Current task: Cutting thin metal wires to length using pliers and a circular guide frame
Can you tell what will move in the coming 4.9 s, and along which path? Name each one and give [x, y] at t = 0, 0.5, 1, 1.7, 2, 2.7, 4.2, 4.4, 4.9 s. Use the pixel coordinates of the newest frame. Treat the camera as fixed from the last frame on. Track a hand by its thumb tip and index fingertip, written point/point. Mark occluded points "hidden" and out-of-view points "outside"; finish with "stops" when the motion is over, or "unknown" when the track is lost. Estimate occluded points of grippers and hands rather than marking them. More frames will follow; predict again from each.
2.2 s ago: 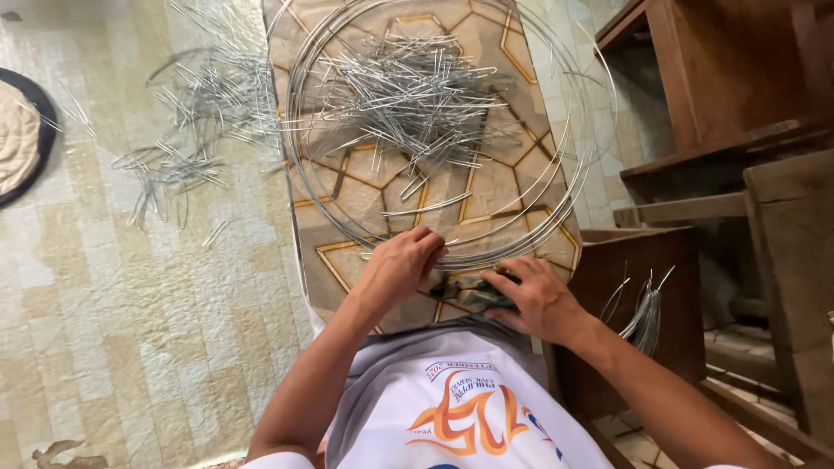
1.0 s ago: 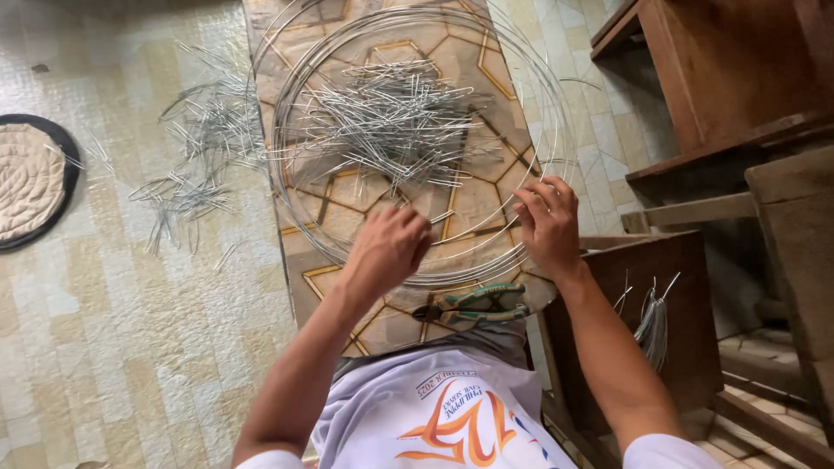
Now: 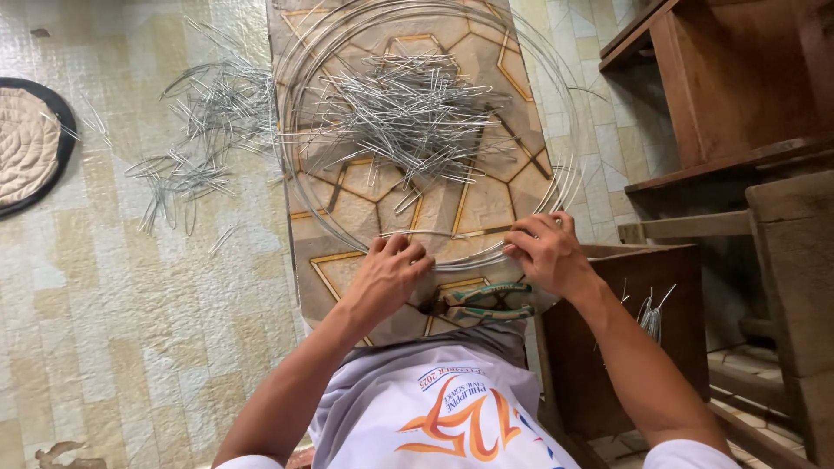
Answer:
large coil of thin wire: [427, 134] [418, 125] [421, 129] [422, 140] [415, 141] [413, 142] [408, 147] stops
small bunch of short wire pieces: [417, 233] [417, 233] [417, 233] [382, 224] [359, 210] [315, 237] [324, 238] [327, 236] [317, 241]
left hand: [427, 271]/[423, 268] [364, 249]/[369, 257] [286, 195]/[297, 201] [407, 239]/[406, 225] [387, 204]/[401, 179] [372, 197]/[391, 182] [372, 195]/[387, 182] [384, 201]/[390, 181] [372, 202]/[391, 193]
right hand: [506, 248]/[507, 241] [496, 243]/[502, 235] [410, 265]/[420, 265] [405, 285]/[409, 280] [447, 269]/[435, 252] [412, 248]/[417, 236] [440, 237]/[432, 229] [434, 233]/[428, 226] [424, 241]/[427, 236]

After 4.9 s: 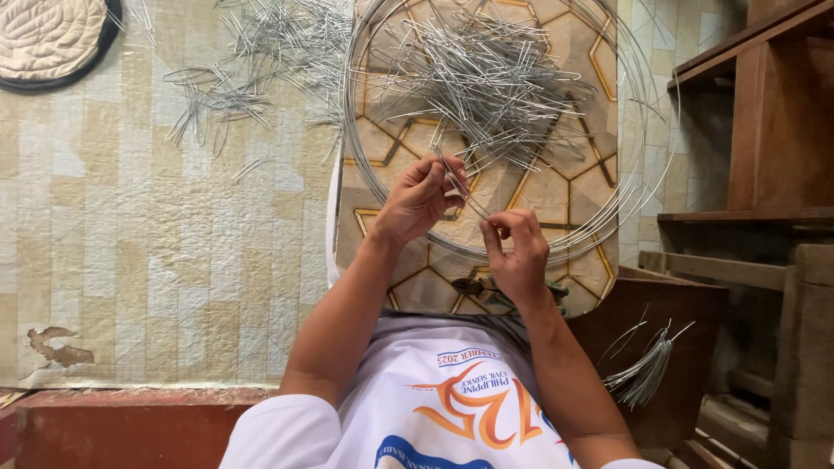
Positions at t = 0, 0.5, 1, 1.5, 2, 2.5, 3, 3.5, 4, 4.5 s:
left hand: [439, 167]/[460, 162] [438, 167]/[457, 174] [431, 161]/[454, 170] [427, 162]/[451, 170] [435, 167]/[456, 169] [426, 160]/[453, 170] [435, 169]/[455, 177] [441, 171]/[459, 177] [436, 168]/[450, 182] [459, 181]/[469, 186]
right hand: [484, 219]/[489, 215] [486, 220]/[496, 211] [479, 220]/[484, 210] [477, 222]/[481, 215] [478, 222]/[477, 216] [472, 228]/[470, 217] [474, 223]/[473, 216] [473, 223]/[470, 217] [473, 222]/[469, 215] [487, 220]/[487, 213]

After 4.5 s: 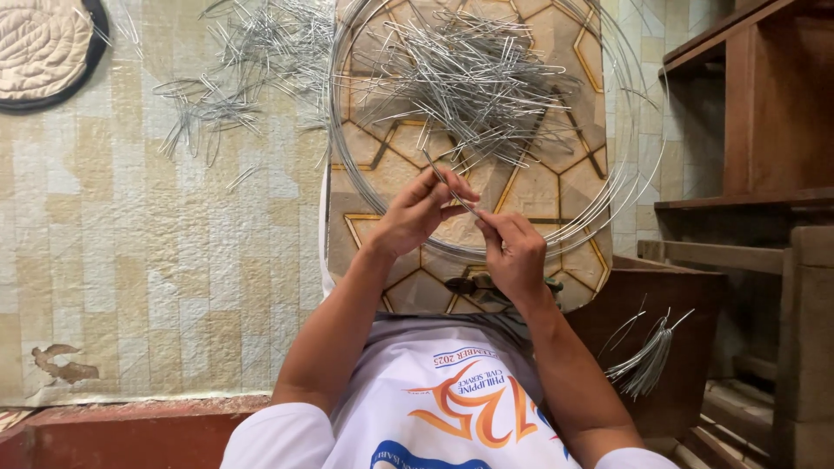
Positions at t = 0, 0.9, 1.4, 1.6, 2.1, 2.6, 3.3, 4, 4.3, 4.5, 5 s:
large coil of thin wire: [483, 117] [492, 111] [490, 111] [488, 113] [486, 109] [495, 109] stops
small bunch of short wire pieces: [448, 188] [434, 188] [445, 197] [446, 207] [517, 258] [504, 152] hidden hidden hidden hidden hidden
left hand: [446, 182]/[456, 187] [449, 197]/[447, 201] [458, 202]/[456, 211] [459, 206]/[461, 217] [511, 254]/[525, 246] [492, 177]/[507, 159] [485, 232]/[487, 224] [531, 270]/[539, 264] [532, 276]/[531, 268] [529, 276]/[528, 272] [537, 276]/[533, 273]
right hand: [477, 220]/[477, 213] [495, 225]/[488, 217] [495, 226]/[489, 222] [490, 224]/[486, 220] [484, 221]/[475, 221] [474, 231]/[472, 230] [493, 227]/[490, 223] [525, 257]/[561, 246] [527, 259]/[557, 250] [526, 261]/[557, 250] [538, 262]/[551, 252]

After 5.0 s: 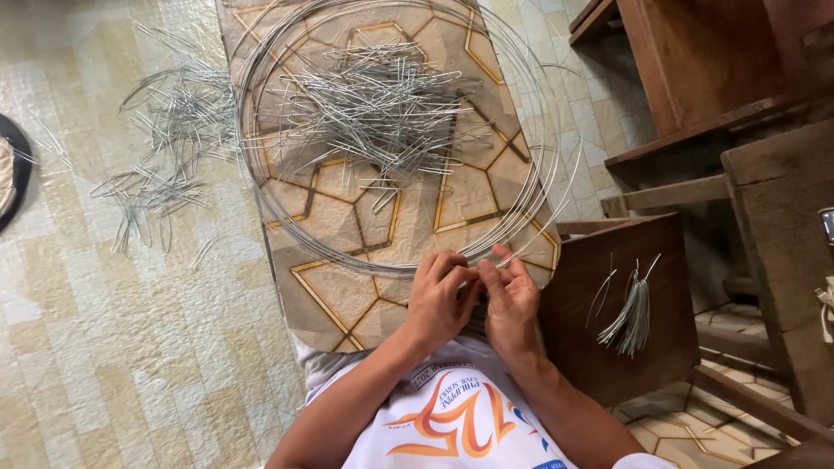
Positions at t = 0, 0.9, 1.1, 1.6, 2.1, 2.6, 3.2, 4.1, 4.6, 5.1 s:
large coil of thin wire: [397, 133] [396, 133] [395, 133] [397, 132] [392, 133] [391, 134] [391, 136] [390, 140] [387, 138] [380, 130]
left hand: [480, 281]/[476, 279] [531, 254]/[523, 244] [531, 250]/[522, 245] [539, 232]/[521, 246] [545, 228]/[528, 244] [544, 229]/[529, 247] [514, 235]/[498, 252] [417, 265]/[408, 273] [410, 272]/[399, 275] [370, 270]/[358, 272]
right hand: [483, 265]/[494, 250] [468, 279]/[479, 255] [468, 278]/[477, 255] [466, 274]/[472, 258] [464, 280]/[466, 272] [463, 280]/[461, 278] [489, 294]/[488, 290] [445, 259]/[446, 247] [437, 275]/[442, 259] [397, 266]/[404, 258]

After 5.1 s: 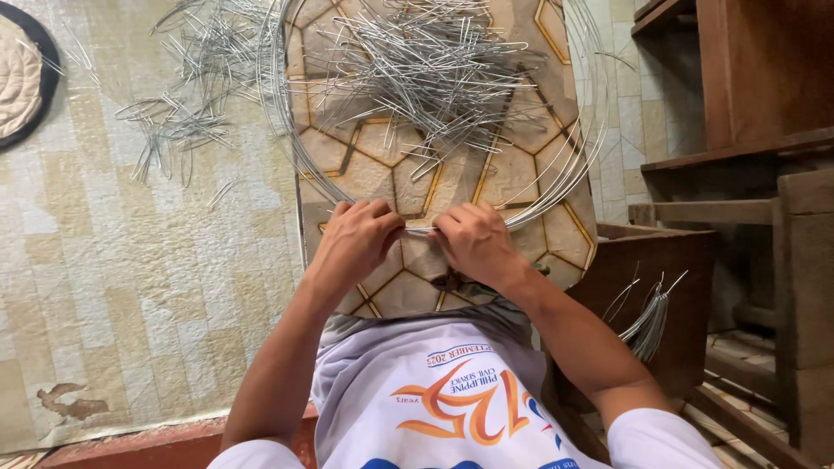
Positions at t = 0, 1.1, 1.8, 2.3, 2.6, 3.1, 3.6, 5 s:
large coil of thin wire: [440, 89] [450, 87] [463, 93] [452, 95] [452, 92] [459, 98] [452, 106] [449, 106]
left hand: [405, 235]/[393, 236] [422, 245]/[423, 241] [426, 233]/[426, 228] [436, 242]/[434, 238] [448, 244]/[444, 243] [450, 247]/[445, 243] [446, 242]/[437, 239] [430, 243]/[434, 239]
right hand: [432, 236]/[440, 229] [611, 101]/[608, 117] [588, 182]/[588, 189] [601, 216]/[624, 202] [477, 247]/[484, 220] [469, 246]/[469, 237] [462, 247]/[461, 240] [464, 246]/[455, 237]

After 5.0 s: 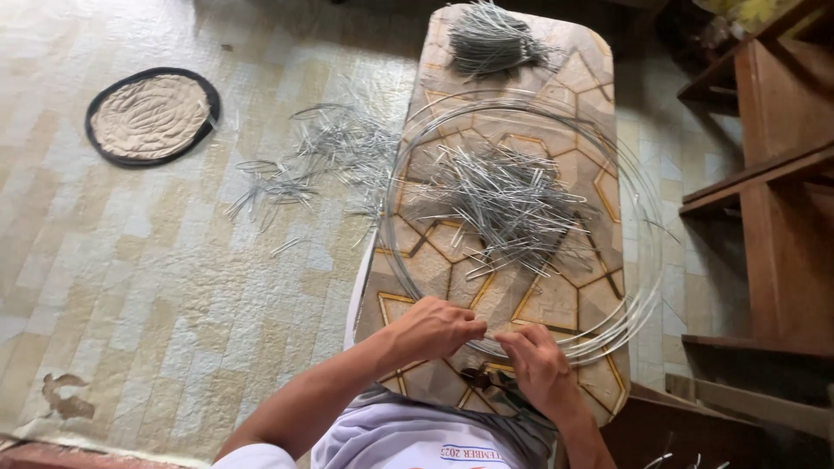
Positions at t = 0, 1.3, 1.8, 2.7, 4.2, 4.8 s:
left hand: [475, 335]/[479, 332] [485, 339]/[483, 336] [486, 346]/[478, 338] [471, 336]/[482, 334] [477, 323]/[469, 317] [479, 320]/[468, 312]

